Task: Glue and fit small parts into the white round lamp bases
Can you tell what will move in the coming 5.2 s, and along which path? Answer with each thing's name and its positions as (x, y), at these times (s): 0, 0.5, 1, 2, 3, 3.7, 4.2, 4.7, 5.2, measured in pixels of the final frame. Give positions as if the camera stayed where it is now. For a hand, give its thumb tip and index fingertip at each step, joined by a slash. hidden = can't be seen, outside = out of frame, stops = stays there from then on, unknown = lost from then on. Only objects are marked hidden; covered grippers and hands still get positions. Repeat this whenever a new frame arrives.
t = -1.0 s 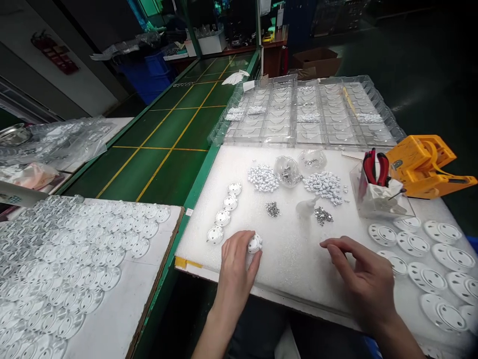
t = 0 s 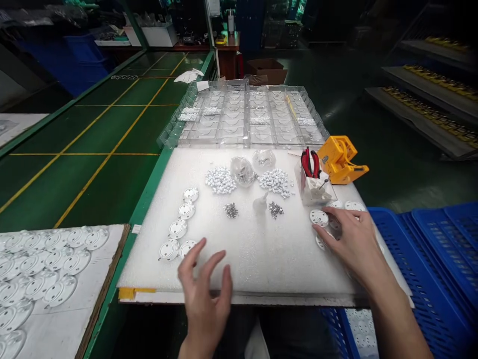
white round lamp base: (319, 217) (290, 247) (261, 255) (260, 253) (259, 253) (260, 253) (257, 252) stops
small metal pin: hidden hidden (275, 221) (286, 234) (289, 235) (292, 237) (270, 247) (270, 253) (268, 253)
left hand: (222, 265)/(223, 253) (279, 259)/(286, 242) (259, 252)/(262, 252) (260, 251)/(261, 251) (260, 251)/(262, 250) (260, 251)/(261, 251) stops
right hand: (316, 222)/(322, 210) (288, 248)/(287, 239) (278, 219)/(279, 224) (289, 233)/(288, 238) (294, 233)/(292, 236) (296, 236)/(294, 240) (274, 250)/(276, 254) (269, 254)/(271, 257) (268, 256)/(270, 258)

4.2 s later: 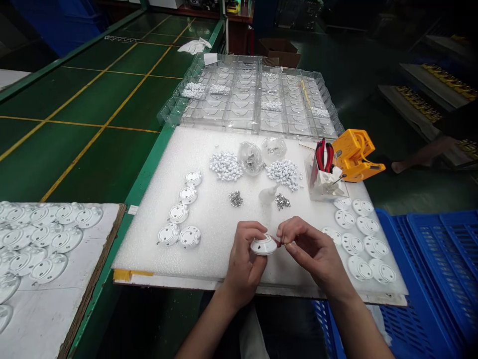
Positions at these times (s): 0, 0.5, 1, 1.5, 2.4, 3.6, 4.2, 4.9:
white round lamp base: (264, 244) (262, 246) (263, 245) (266, 250) (275, 244) (272, 237) stops
translucent glue bottle: (267, 198) (267, 198) (267, 198) (267, 198) (267, 198) (329, 198) (328, 221) (325, 221)
left hand: (265, 245)/(266, 242) (270, 247)/(265, 246) (268, 245)/(265, 245) (270, 248)/(269, 247) (277, 251)/(283, 239) (279, 236)/(270, 232) (283, 236)/(269, 232) (285, 236)/(270, 232)
right hand: (283, 243)/(284, 247) (277, 247)/(278, 250) (276, 249)/(277, 250) (275, 250)/(280, 247) (284, 238)/(282, 239) (335, 195)/(322, 204) (312, 209)/(323, 234) (307, 211)/(315, 234)

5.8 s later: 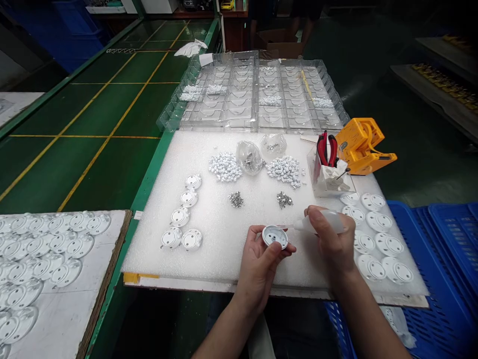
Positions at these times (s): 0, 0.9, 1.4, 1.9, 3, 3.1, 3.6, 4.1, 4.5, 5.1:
translucent glue bottle: (327, 221) (298, 216) (297, 215) (297, 215) (297, 215) (297, 215) (319, 213) (329, 208) (331, 218) (329, 220)
thin metal rod: hidden hidden (351, 173) (349, 230) (360, 197) (343, 175) stops
left hand: (281, 237)/(270, 233) (281, 240)/(270, 234) (280, 240)/(270, 235) (281, 241)/(272, 236) (281, 241)/(273, 235) (280, 240)/(272, 233) (270, 230)/(271, 220) (269, 231)/(272, 228) (269, 233)/(278, 230) (271, 234)/(279, 232)
right hand: (306, 210)/(318, 234) (298, 220)/(300, 209) (343, 165)/(347, 175) (430, 215)/(398, 224) (402, 175)/(403, 179) (366, 182)/(383, 170) (311, 215)/(306, 209) (350, 189)/(324, 210) (332, 201)/(333, 231) (321, 200)/(333, 232)

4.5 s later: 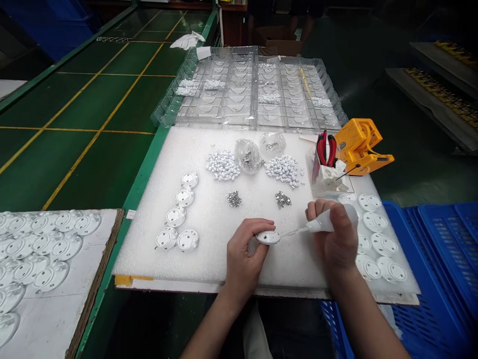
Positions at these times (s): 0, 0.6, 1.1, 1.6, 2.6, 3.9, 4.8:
white round lamp base: (268, 237) (269, 238) (269, 239) (268, 239) (266, 243) (250, 250) (256, 239)
translucent glue bottle: (332, 219) (330, 221) (327, 222) (329, 221) (328, 204) (266, 187) (266, 187)
left hand: (268, 233)/(277, 231) (270, 235)/(278, 233) (270, 235)/(278, 233) (270, 235)/(277, 233) (268, 238)/(275, 239) (255, 246)/(254, 246) (262, 237)/(267, 230)
right hand: (333, 202)/(332, 232) (322, 202)/(332, 233) (320, 204)/(329, 236) (328, 202)/(332, 232) (352, 195)/(321, 213) (251, 210)/(251, 214) (272, 223)/(272, 224)

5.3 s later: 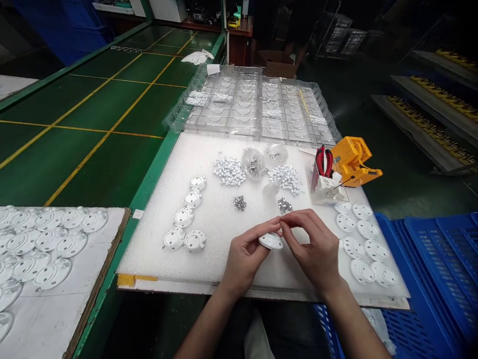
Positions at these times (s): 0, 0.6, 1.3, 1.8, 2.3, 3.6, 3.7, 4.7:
thin metal rod: (345, 182) (345, 182) (345, 182) (345, 182) (345, 182) hidden hidden (320, 214)
right hand: (285, 221)/(280, 223) (285, 223)/(286, 229) (288, 225)/(283, 226) (287, 226)/(285, 229) (286, 224)/(283, 227) (447, 175)/(428, 181) (455, 184)/(428, 199) (342, 196)/(334, 211)

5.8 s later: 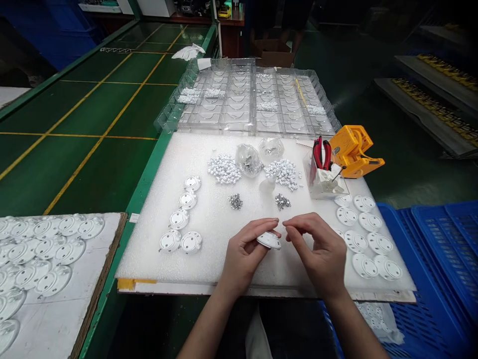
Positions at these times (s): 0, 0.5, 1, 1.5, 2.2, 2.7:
white round lamp base: (269, 240) (275, 247) (279, 251) (270, 243) (271, 246) (274, 249)
small metal pin: (282, 223) (281, 218) (285, 221) (289, 246) (281, 246) hidden
left hand: (273, 238)/(280, 225) (276, 248)/(289, 231) (274, 253)/(295, 238) (271, 241)/(275, 242) (272, 242)/(278, 246) (271, 247)/(286, 251)
right hand: (286, 227)/(281, 229) (282, 221)/(280, 222) (284, 222)/(286, 226) (288, 248)/(292, 254) (283, 249)/(284, 255) (285, 252)/(284, 255)

